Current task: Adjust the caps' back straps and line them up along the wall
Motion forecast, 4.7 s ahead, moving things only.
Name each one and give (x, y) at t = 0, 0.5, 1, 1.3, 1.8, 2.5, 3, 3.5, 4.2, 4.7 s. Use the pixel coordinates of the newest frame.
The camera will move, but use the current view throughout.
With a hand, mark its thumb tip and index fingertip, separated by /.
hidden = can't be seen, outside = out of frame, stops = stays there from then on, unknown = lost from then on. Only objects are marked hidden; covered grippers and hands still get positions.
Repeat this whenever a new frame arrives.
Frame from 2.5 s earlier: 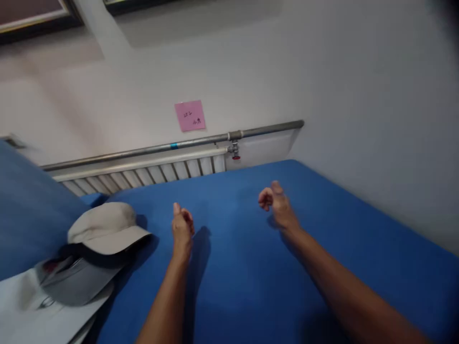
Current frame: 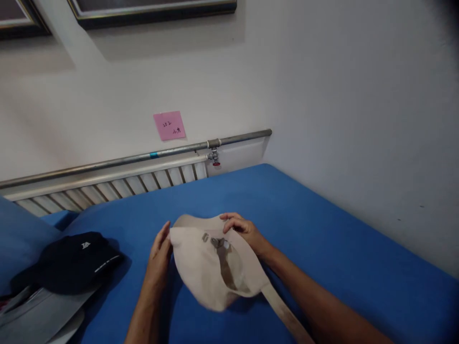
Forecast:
beige baseball cap: (215, 260) (214, 254) (210, 246) (211, 243) (217, 241) (212, 239) (213, 242) (212, 267) stops
left hand: (173, 233)/(171, 224) (200, 250)/(206, 241) (177, 253)/(190, 251) (183, 258)/(186, 250) (198, 262)/(204, 260) (219, 289)/(227, 292) (213, 286)/(224, 285) (183, 264)/(183, 265) (195, 261)/(191, 268) (185, 262)/(188, 253)
right hand: (225, 233)/(226, 234) (233, 229)/(225, 235) (236, 225)/(231, 227) (238, 223)/(236, 224) (248, 209)/(240, 206) (200, 248)/(190, 257) (206, 256)/(207, 268) (223, 226)/(217, 226) (203, 265)/(194, 257) (205, 244)/(205, 250)

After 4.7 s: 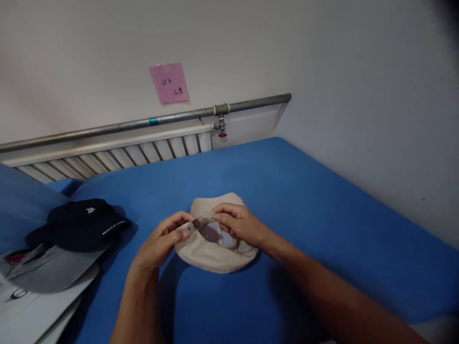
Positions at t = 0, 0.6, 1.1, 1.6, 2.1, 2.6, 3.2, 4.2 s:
left hand: (191, 230)/(195, 222) (196, 226)/(195, 220) (198, 226)/(197, 223) (202, 226)/(200, 222) (204, 226)/(201, 222) (205, 229)/(201, 223) (207, 231)/(203, 225) (208, 244)/(204, 241)
right hand: (213, 214)/(212, 219) (213, 220)/(215, 224) (212, 228)/(211, 231) (211, 227)/(211, 230) (212, 230)/(212, 222) (213, 233)/(211, 223) (211, 231)/(211, 225) (209, 243)/(209, 244)

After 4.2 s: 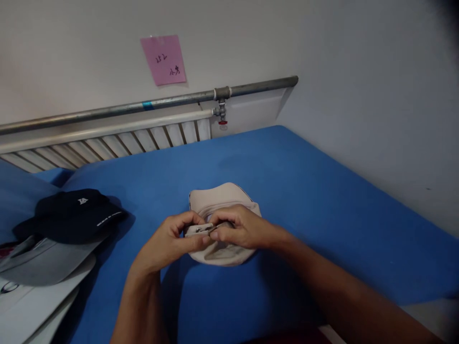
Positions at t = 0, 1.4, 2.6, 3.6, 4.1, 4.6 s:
beige baseball cap: (223, 222) (222, 221) (219, 217) (228, 214) stops
left hand: (211, 237)/(207, 233) (209, 239)/(215, 231) (210, 222)/(218, 218) (210, 213)/(204, 208) stops
right hand: (212, 236)/(212, 237) (215, 231)/(206, 222) (218, 214)/(216, 215) (222, 215)/(224, 219) (220, 216)/(222, 221) (217, 221)/(219, 219)

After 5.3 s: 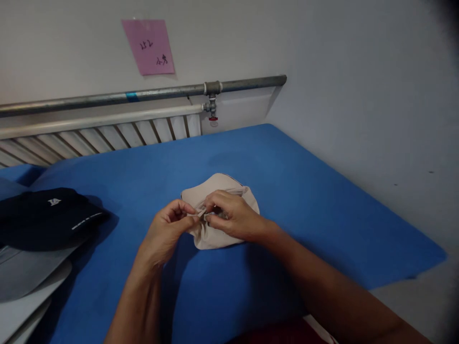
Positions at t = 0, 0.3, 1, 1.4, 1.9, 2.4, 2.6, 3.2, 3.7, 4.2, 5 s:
left hand: (199, 217)/(192, 214) (200, 219)/(192, 218) (196, 217)/(188, 216) (195, 213)/(191, 215) (190, 211)/(185, 210) (200, 222)/(197, 219) (211, 229)/(204, 227) (208, 214)/(205, 221) (204, 214)/(209, 216) (209, 230)/(211, 214) (205, 225)/(208, 229)
right hand: (208, 216)/(209, 215) (204, 218)/(209, 216) (205, 223)/(201, 219) (208, 218)/(212, 221) (209, 216)/(203, 213) (214, 217)/(205, 217) (214, 217)/(208, 218) (217, 214)/(207, 212) (222, 209)/(212, 208) stops

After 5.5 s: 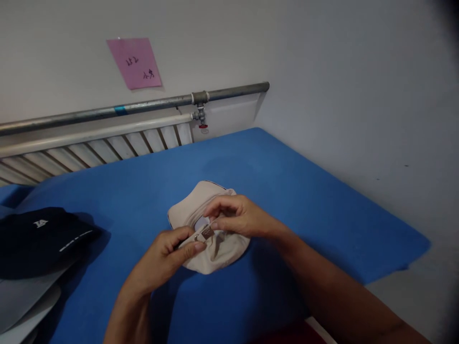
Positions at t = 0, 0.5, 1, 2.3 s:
beige baseball cap: (209, 227) (208, 234) (208, 235) (183, 255)
left hand: (203, 243)/(200, 251) (190, 258)/(196, 259) (176, 241)/(175, 245) (115, 274)/(127, 272)
right hand: (210, 226)/(205, 218) (228, 216)/(207, 218) (230, 218)/(217, 206) (226, 197)/(211, 192)

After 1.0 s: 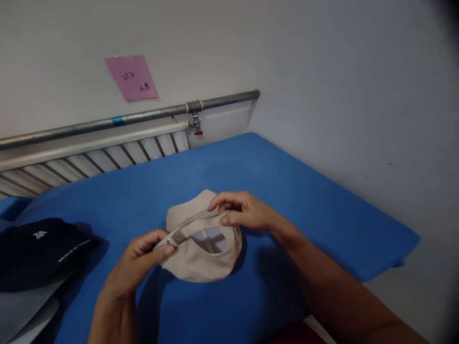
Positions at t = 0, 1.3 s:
beige baseball cap: (203, 238) (179, 258)
left hand: (173, 245)/(172, 250) (113, 277)/(125, 276)
right hand: (223, 221)/(210, 210) (220, 201)/(206, 196)

